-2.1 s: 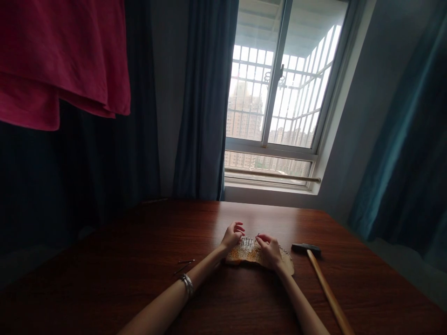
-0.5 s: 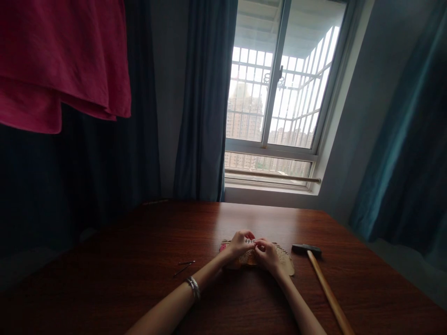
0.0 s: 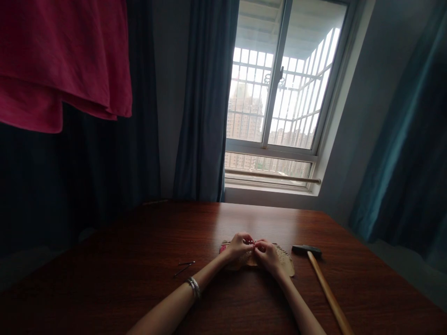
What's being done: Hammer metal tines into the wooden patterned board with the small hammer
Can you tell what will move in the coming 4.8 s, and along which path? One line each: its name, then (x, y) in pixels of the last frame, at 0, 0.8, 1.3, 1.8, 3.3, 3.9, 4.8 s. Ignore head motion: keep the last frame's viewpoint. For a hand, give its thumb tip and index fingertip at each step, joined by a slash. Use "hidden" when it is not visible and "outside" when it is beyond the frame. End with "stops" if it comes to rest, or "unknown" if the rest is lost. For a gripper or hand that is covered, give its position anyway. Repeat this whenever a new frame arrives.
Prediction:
small wooden-handled hammer: (321, 279) (321, 279) (323, 281) (321, 275) (273, 269) (272, 265) (274, 265)
right hand: (256, 248)/(252, 249) (301, 264)/(302, 254) (325, 305)/(333, 307) (335, 302)/(337, 312) (289, 296)/(280, 285) (287, 294)/(279, 283) (290, 292)/(280, 283)

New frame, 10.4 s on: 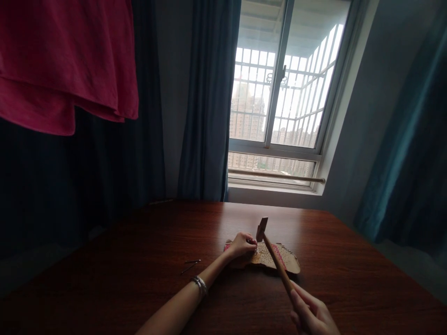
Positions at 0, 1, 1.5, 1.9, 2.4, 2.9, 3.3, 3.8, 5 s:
small wooden-handled hammer: (277, 264) (313, 271) (318, 274) stops
left hand: (256, 247)/(257, 247) (255, 246)/(257, 246) (255, 246)/(257, 247) (255, 246)/(257, 246) (256, 246)/(257, 246) (257, 244)/(256, 230) (222, 243)/(220, 240) (199, 256)/(203, 253) (211, 249)/(213, 249)
right hand: (294, 289)/(284, 281) (322, 299)/(323, 289) (332, 303)/(333, 296) unknown

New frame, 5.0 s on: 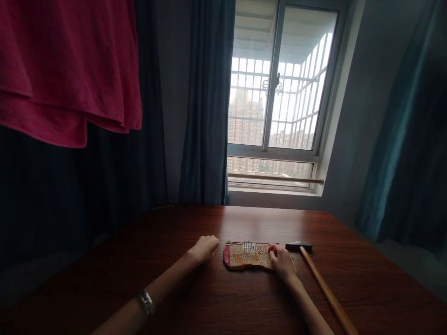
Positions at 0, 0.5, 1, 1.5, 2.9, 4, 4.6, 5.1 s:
thin metal tine: hidden hidden hidden (263, 239) (257, 242) stops
left hand: (211, 250)/(214, 251) (245, 248)/(247, 250) (260, 260)/(261, 263) (258, 254)/(264, 248) (252, 243)/(256, 235) (258, 245)/(258, 243) stops
right hand: (272, 251)/(269, 253) (262, 250)/(257, 252) (259, 247)/(256, 251) unknown

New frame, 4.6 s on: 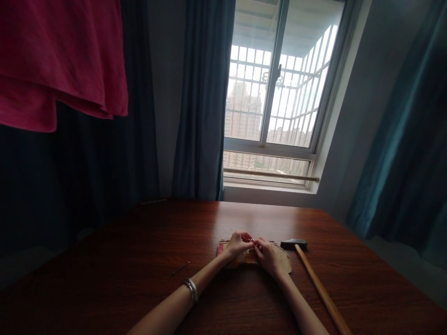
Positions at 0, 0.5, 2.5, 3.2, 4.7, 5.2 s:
small wooden-handled hammer: (312, 274) (312, 274) hidden hidden (278, 262) (279, 262)

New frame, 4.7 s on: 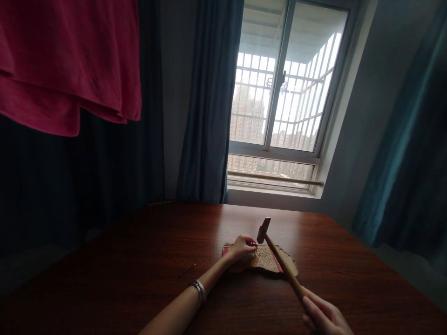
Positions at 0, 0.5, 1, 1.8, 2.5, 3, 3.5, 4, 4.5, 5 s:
small wooden-handled hammer: (285, 266) (286, 266) (284, 268) (283, 262) (283, 263) (282, 266) (311, 269) (320, 271) stops
left hand: (256, 248)/(257, 246) (256, 249)/(257, 248) (257, 248)/(257, 249) (256, 248)/(257, 249) (256, 248)/(258, 249) (256, 248)/(256, 249) (256, 244)/(256, 243) (242, 226)/(250, 235) stops
right hand: (303, 297)/(293, 288) (304, 296)/(293, 286) (303, 295)/(292, 284) (302, 293)/(293, 285) (300, 293)/(290, 284) (301, 293)/(291, 285) (322, 294)/(323, 284) (336, 300)/(335, 291) unknown

